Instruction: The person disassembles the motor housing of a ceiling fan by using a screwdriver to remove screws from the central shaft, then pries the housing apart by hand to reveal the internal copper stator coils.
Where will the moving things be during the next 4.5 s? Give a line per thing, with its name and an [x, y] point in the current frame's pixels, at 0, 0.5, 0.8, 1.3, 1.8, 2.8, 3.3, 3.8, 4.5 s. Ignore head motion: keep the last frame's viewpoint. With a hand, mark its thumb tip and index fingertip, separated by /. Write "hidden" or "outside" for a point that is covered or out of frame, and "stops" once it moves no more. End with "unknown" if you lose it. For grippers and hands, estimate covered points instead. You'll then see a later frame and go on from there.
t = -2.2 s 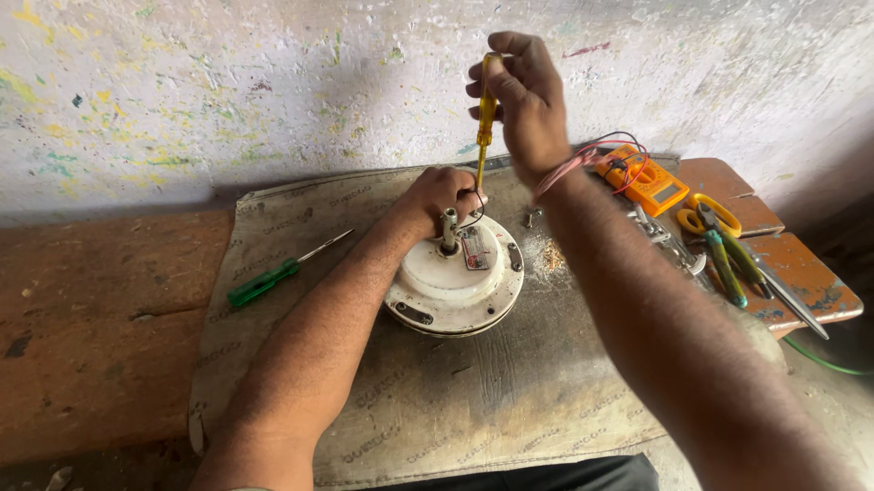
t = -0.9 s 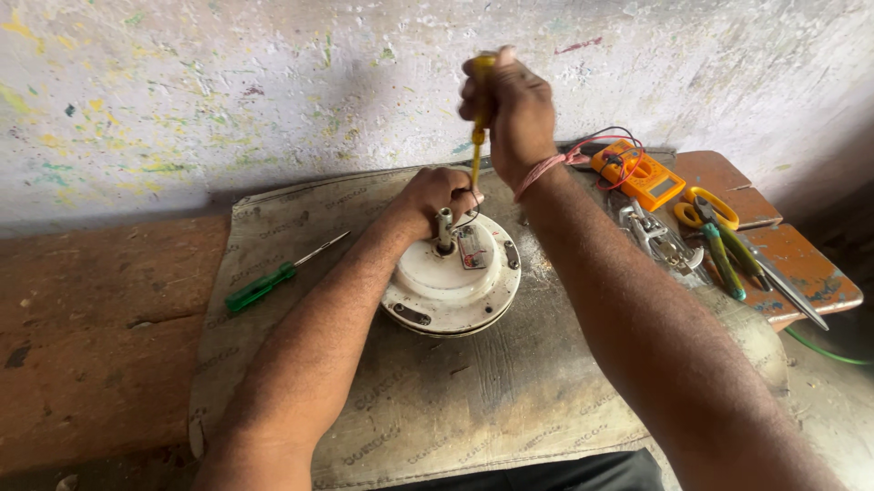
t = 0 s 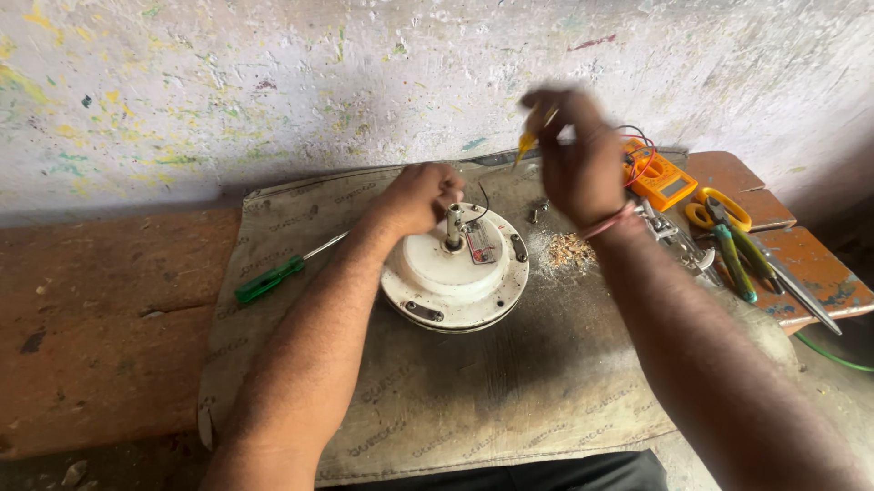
yellow screwdriver: [529, 139] [571, 201] stops
left hand: [456, 200]/[459, 190] [460, 212]/[460, 198] [465, 199]/[462, 191] [458, 199]/[457, 190] [452, 200]/[453, 191] [459, 230]/[454, 219] [472, 227]/[450, 221] [455, 230]/[458, 218] [461, 232]/[461, 216]
right hand: [542, 117]/[535, 119] [554, 219]/[542, 211] [505, 207]/[498, 190] [490, 213]/[490, 209] [516, 185]/[521, 180] [515, 212]/[506, 210] [520, 210]/[512, 214] [482, 222]/[489, 223] [478, 228]/[491, 235]

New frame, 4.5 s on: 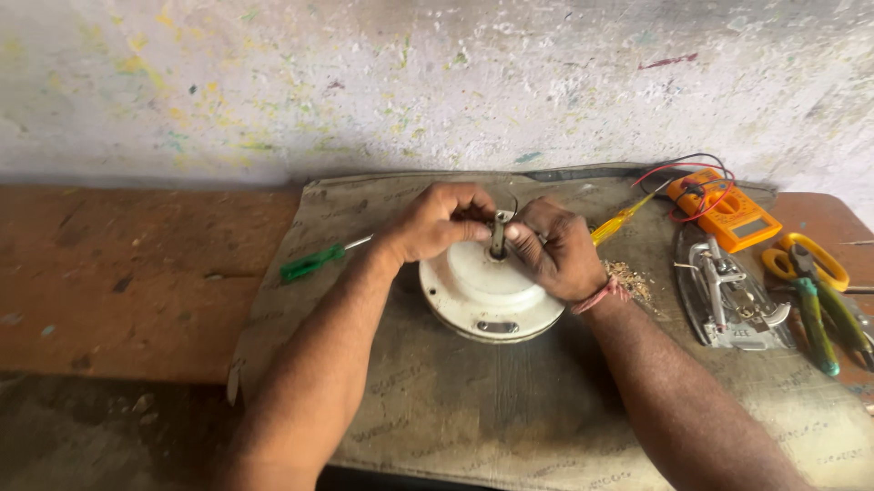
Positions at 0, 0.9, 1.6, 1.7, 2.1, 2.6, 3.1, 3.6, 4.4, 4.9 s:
fan motor body with shaft and copper stator: [492, 277] [490, 273] [494, 273] [492, 275] [503, 275] [503, 275] [503, 275] [503, 275] [494, 264] [525, 274]
round white motor cover with yellow inner ring: hidden hidden hidden hidden hidden hidden hidden hidden [504, 336] [558, 326]
left hand: [491, 235]/[494, 220] [492, 235]/[490, 214] [491, 235]/[492, 217] [489, 230]/[491, 220] [465, 215]/[474, 216] [447, 160]/[452, 150] [599, 219]/[607, 208] [524, 182]/[491, 165] [511, 147]/[508, 172] [475, 169]/[491, 184]
right hand: [506, 232]/[519, 242] [501, 244]/[513, 223] [505, 238]/[513, 227] [502, 242]/[511, 228] [574, 191]/[575, 190] [596, 210]/[586, 200] [640, 179]/[647, 177] [607, 178]/[615, 179] [565, 195]/[557, 203] [596, 191]/[539, 191]

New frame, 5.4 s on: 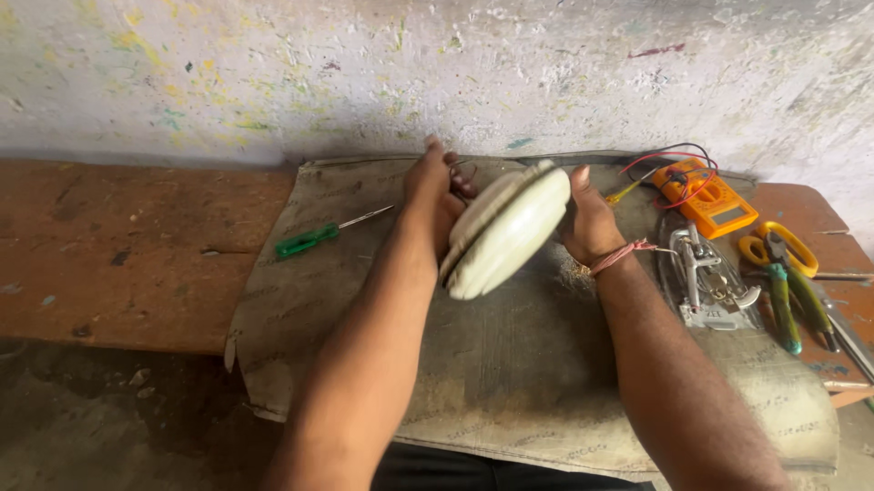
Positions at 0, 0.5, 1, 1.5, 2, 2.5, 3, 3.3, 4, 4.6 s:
fan motor body with shaft and copper stator: [489, 215] [462, 187] [473, 156] hidden hidden hidden hidden hidden hidden hidden
round white motor cover with yellow inner ring: [516, 235] [492, 222] [492, 213] [490, 193] stops
left hand: [438, 144]/[455, 166] [386, 136]/[391, 143] [421, 183]/[411, 201] [423, 158]/[419, 178] [419, 168]/[417, 188] stops
right hand: [586, 167]/[537, 174] [559, 182]/[563, 166] [558, 184]/[543, 178] [557, 169]/[547, 181] [571, 166]/[566, 177] [569, 170]/[573, 182] [567, 176]/[567, 187] stops

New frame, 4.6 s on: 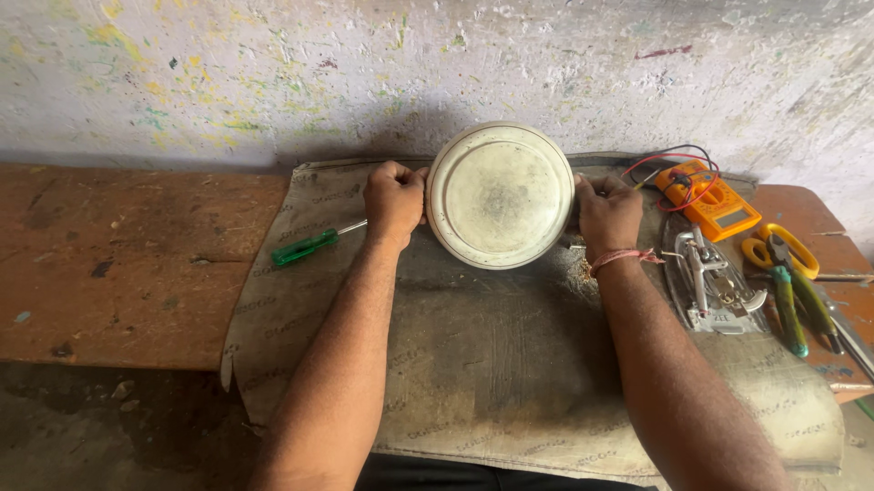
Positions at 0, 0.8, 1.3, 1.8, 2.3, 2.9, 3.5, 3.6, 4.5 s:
round white motor cover with yellow inner ring: [500, 196] [501, 195] [500, 197] [500, 194] [499, 196] [495, 197] [474, 222] [467, 233] [370, 265]
left hand: [425, 170]/[418, 185] [427, 169]/[420, 182] [423, 169]/[418, 180] [426, 170]/[421, 182] [426, 172]/[422, 184] [414, 166]/[413, 175] [367, 170]/[397, 194] [360, 187]/[385, 218] [405, 286]/[363, 286]
right hand: [577, 176]/[577, 187] [578, 176]/[578, 187] [578, 176]/[576, 185] [578, 173]/[575, 185] [576, 174]/[573, 188] [583, 169]/[582, 182] [577, 213]/[564, 234] [569, 223]/[563, 242] [626, 165]/[593, 183]

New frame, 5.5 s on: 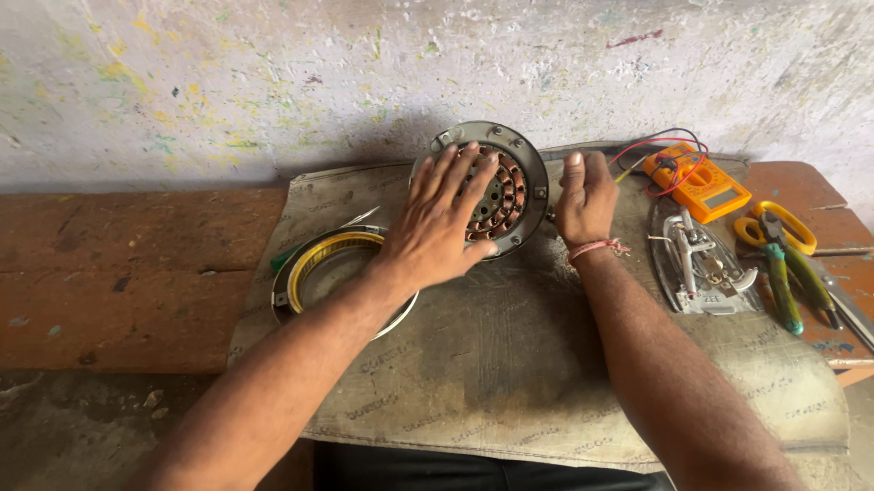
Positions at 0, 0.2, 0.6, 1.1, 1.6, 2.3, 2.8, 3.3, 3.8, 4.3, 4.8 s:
yellow screwdriver: [621, 177] [621, 177] [621, 177] [621, 177] [621, 177] [621, 177] [621, 177] [621, 177] [555, 210] [575, 157] [534, 197]
left hand: [493, 249]/[487, 154] [496, 233]/[502, 148] [496, 226]/[502, 148] [506, 239]/[501, 145] [508, 236]/[488, 137] [484, 206]/[476, 185] [381, 223]/[388, 211] [399, 227]/[401, 210] [279, 198]/[278, 195] [286, 204]/[287, 208] [286, 206]/[287, 210]
right hand: [576, 152]/[571, 176] [573, 152]/[572, 176] [569, 154]/[568, 181] [544, 165]/[546, 173] [540, 168]/[543, 176] [539, 170]/[544, 181] [538, 169]/[542, 178] [582, 151]/[590, 159] [574, 191]/[576, 192] [555, 196]/[571, 184] [541, 221]/[544, 209]

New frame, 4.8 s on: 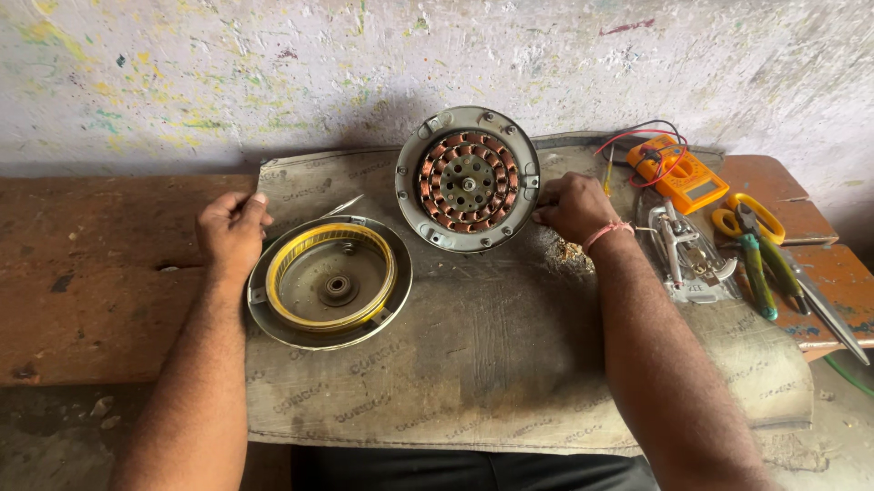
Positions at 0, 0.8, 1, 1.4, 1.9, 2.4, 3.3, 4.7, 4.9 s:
green screwdriver: [341, 207] [341, 207] [341, 207] [341, 207] [341, 207] [341, 207] [341, 207] [348, 193] [303, 209]
bunch of small dark screws: [541, 213] hidden hidden hidden [347, 295] [341, 307] stops
left hand: [261, 197]/[262, 202] [263, 197]/[262, 202] [264, 195]/[264, 200] [263, 196]/[265, 203] [266, 195]/[267, 201] [268, 196]/[268, 201] [269, 195]/[270, 201] [347, 209]/[328, 190] [277, 195]/[275, 193]
right hand: [537, 215]/[539, 203] [547, 204]/[548, 198] [579, 177]/[572, 173] [419, 281]/[392, 276] [359, 299]/[342, 299] [542, 219]/[552, 207] [471, 244]/[458, 236] [384, 335]/[353, 293] [381, 335]/[353, 296]

